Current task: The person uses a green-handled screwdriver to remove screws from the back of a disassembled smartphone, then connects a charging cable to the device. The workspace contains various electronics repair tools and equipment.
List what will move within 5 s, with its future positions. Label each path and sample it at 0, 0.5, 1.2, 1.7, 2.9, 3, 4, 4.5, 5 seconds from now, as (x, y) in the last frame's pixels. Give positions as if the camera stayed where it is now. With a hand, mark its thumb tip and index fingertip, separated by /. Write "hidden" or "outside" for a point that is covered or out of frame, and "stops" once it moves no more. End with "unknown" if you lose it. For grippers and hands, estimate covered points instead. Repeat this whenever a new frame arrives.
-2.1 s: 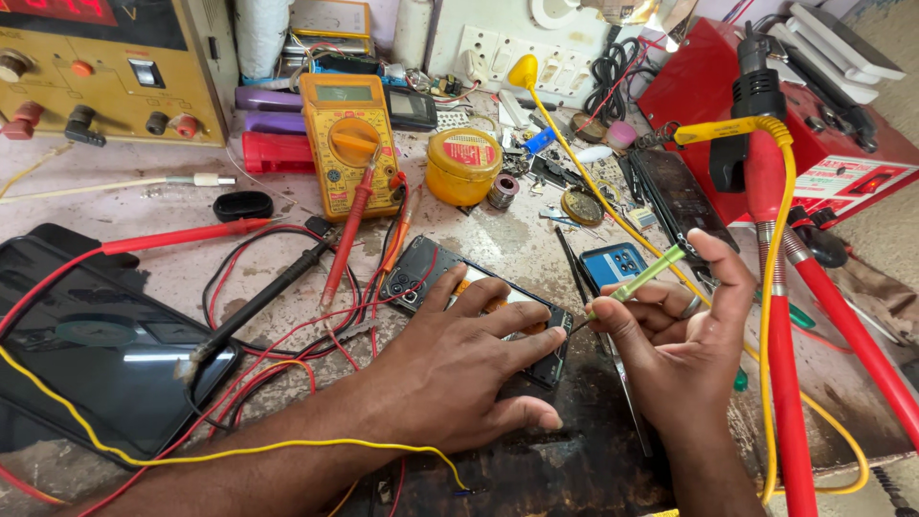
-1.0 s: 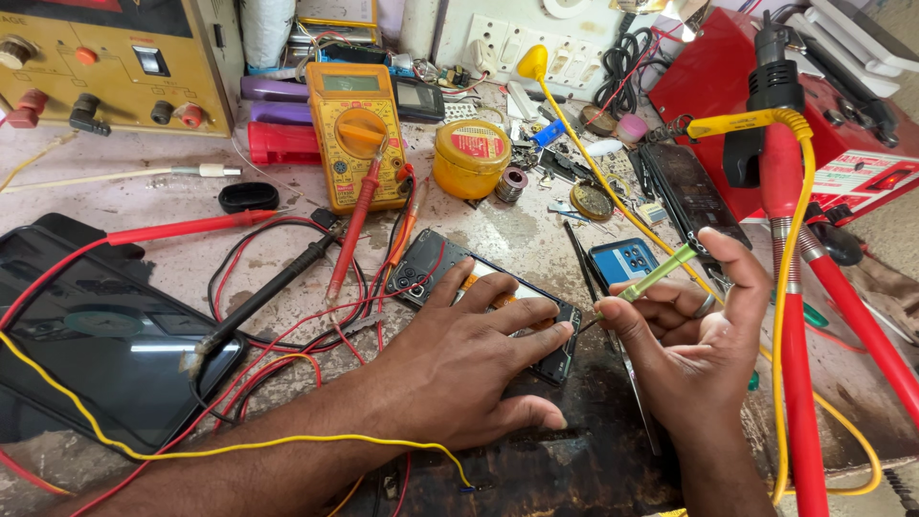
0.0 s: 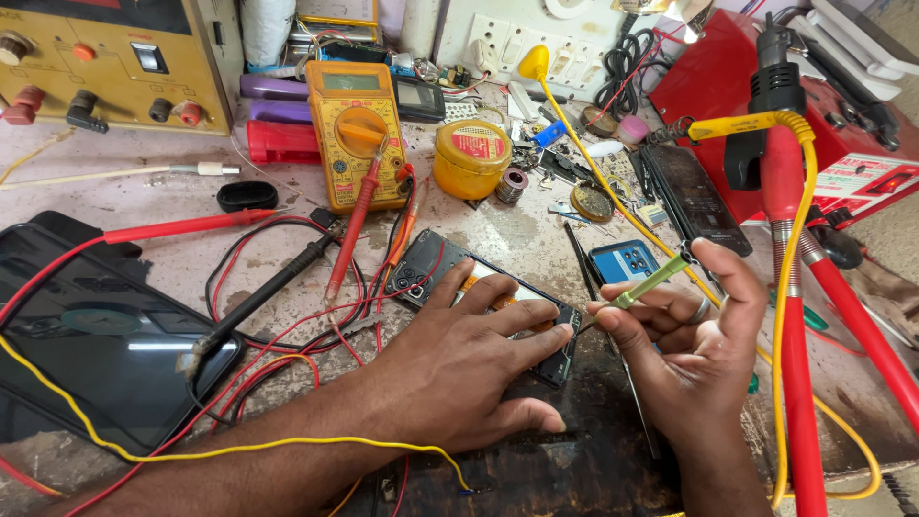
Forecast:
green-handled screwdriver: (640, 289) (637, 294) (636, 306) (636, 304) (730, 285) (727, 285) (702, 288) (648, 285) (647, 286)
left hand: (553, 435)/(563, 330) (554, 430)/(562, 332) (546, 426)/(562, 343) (535, 387)/(560, 349) (549, 376)/(569, 328) stops
right hand: (608, 317)/(696, 251) (608, 323)/(688, 260) (617, 328)/(686, 280) (612, 323)/(683, 274) (686, 303)/(798, 257) (682, 302)/(791, 257) (661, 312)/(772, 250) (612, 312)/(711, 242) (612, 312)/(711, 244)

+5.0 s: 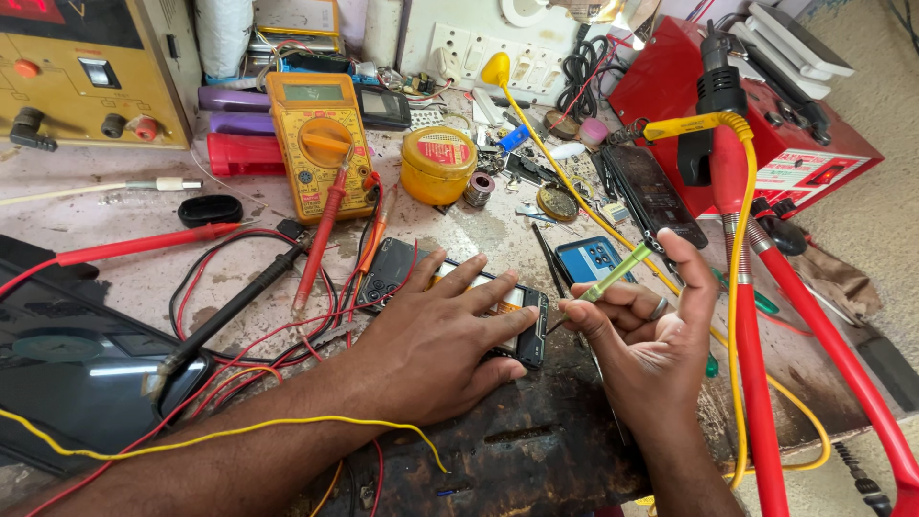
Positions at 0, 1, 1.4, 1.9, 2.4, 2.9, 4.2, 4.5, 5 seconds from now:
green-handled screwdriver: (606, 281) (603, 284) (606, 288) (604, 289) (608, 290) (603, 290) (602, 299) (590, 304) (599, 301)
right hand: (576, 307)/(661, 240) (575, 313)/(656, 247) (577, 313)/(659, 250) (577, 317)/(657, 252) (582, 317)/(662, 253) (575, 317)/(652, 253) (579, 322)/(649, 281) (575, 329)/(630, 280) (575, 326)/(634, 282)

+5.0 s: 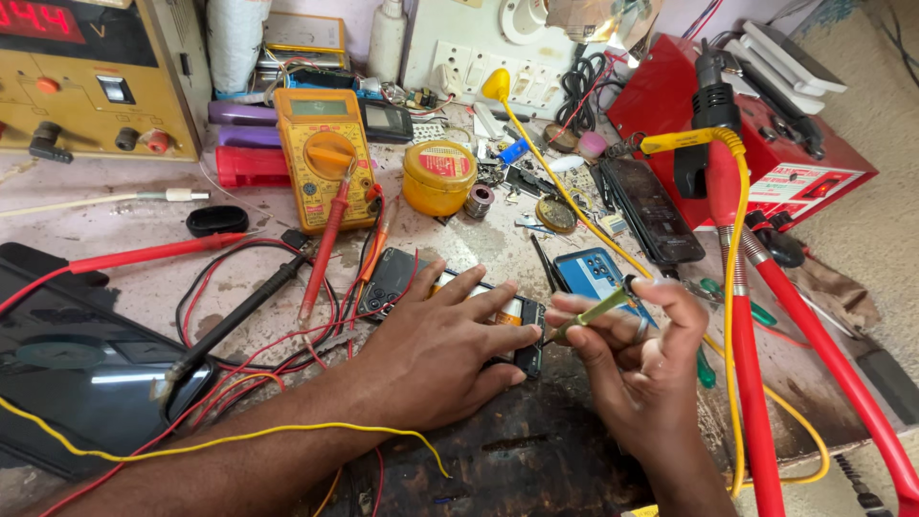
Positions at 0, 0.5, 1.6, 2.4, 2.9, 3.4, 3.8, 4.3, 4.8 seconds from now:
green-handled screwdriver: (597, 309) (671, 278) (679, 301) (604, 303) (605, 306) (608, 309) (611, 312) (607, 314) (605, 327)
left hand: (517, 384)/(536, 335) (516, 382)/(536, 331) (514, 380)/(524, 314) (512, 386)/(521, 320) (514, 385)/(525, 324) (516, 401)/(536, 381) (515, 389)/(531, 379) (515, 391)/(525, 379) (511, 394)/(523, 376)
right hand: (574, 333)/(632, 290) (633, 295)/(739, 255) (645, 315)/(734, 266) (582, 319)/(649, 258) (579, 322)/(649, 256) (582, 324)/(657, 259) (584, 326)/(662, 262) (578, 331)/(656, 266) (577, 348)/(658, 284)

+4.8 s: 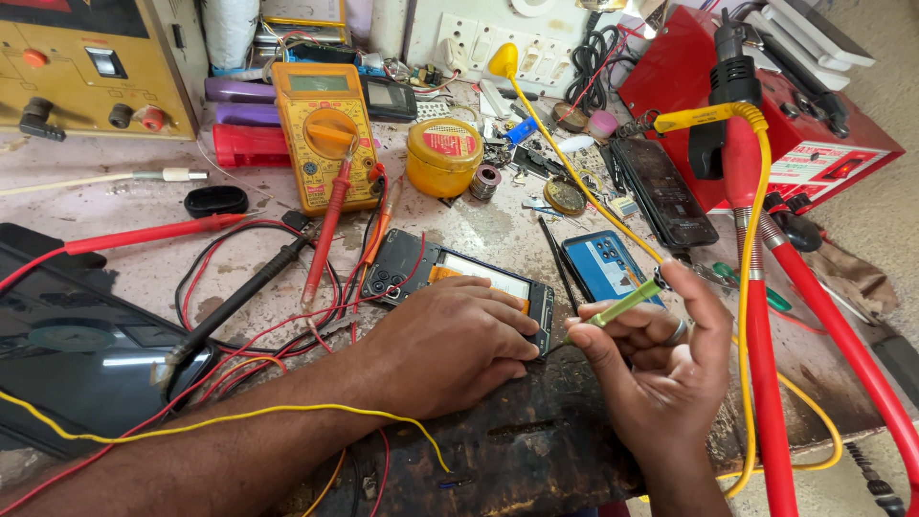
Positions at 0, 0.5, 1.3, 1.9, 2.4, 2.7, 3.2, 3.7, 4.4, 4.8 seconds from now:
green-handled screwdriver: (613, 310) (615, 310) (616, 309) (615, 314) (614, 313) (601, 324) (601, 329) (601, 324) (598, 306) (600, 318)
left hand: (516, 377)/(528, 359) (516, 376)/(528, 360) (518, 376)/(528, 359) (518, 377)/(527, 360) (520, 379)/(538, 344) (533, 381)/(551, 348) (531, 369)/(542, 349) (521, 366)/(542, 351) (521, 356)/(529, 333) (520, 356)/(526, 338)
right hand: (583, 332)/(670, 266) (586, 333)/(667, 269) (586, 332)/(670, 267) (586, 334)/(667, 274) (583, 336)/(666, 272) (565, 345)/(652, 291) (591, 349)/(654, 308) (589, 345)/(648, 296) (577, 334)/(639, 280) (566, 342)/(649, 293)

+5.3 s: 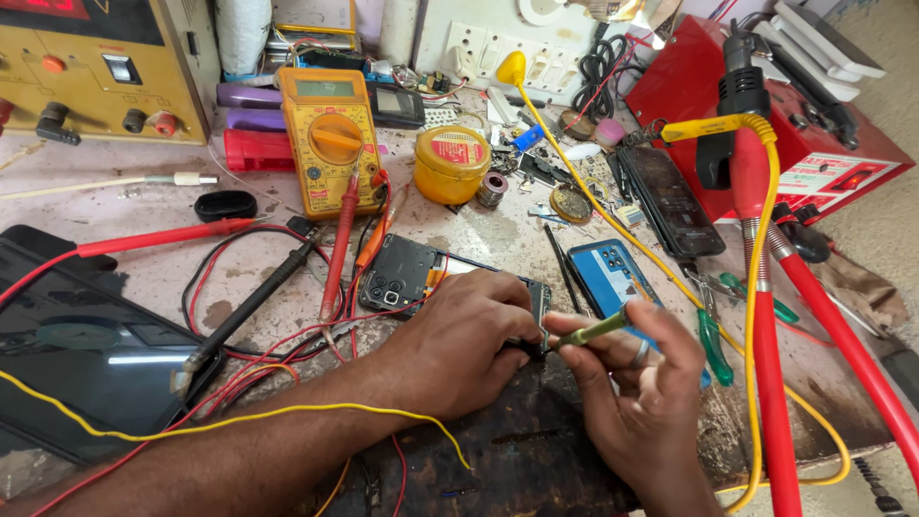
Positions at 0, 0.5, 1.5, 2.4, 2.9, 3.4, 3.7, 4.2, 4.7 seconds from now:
green-handled screwdriver: (592, 332) (601, 325) (629, 308) (613, 325) (608, 331) (618, 331) (617, 332) (615, 326) (592, 323)
left hand: (519, 359)/(533, 343) (514, 358)/(537, 326) (538, 378)/(533, 344) (533, 372)/(524, 354) (520, 364)/(518, 354) (537, 378)/(538, 354) (531, 370)/(528, 355) (529, 388)/(549, 326) (524, 382)/(526, 345)
right hand: (570, 353)/(632, 306) (570, 348)/(647, 286) (597, 323)/(699, 267) (574, 347)/(674, 295) (570, 348)/(667, 304) (581, 347)/(683, 302) (578, 348)/(680, 303) (580, 348)/(677, 296) (563, 349)/(640, 295)

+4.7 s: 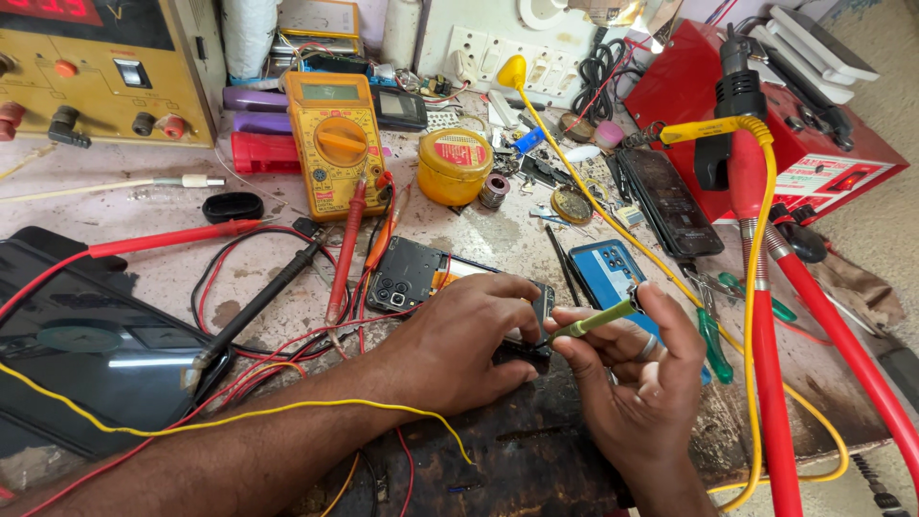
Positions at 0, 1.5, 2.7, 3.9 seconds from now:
green-handled screwdriver: (593, 320) (583, 309) (573, 319) (576, 323)
left hand: (526, 379)/(529, 343) (516, 353)/(524, 343) stops
right hand: (565, 346)/(641, 291) (555, 327)/(621, 289) (552, 341)/(615, 291) (542, 343)/(622, 293)

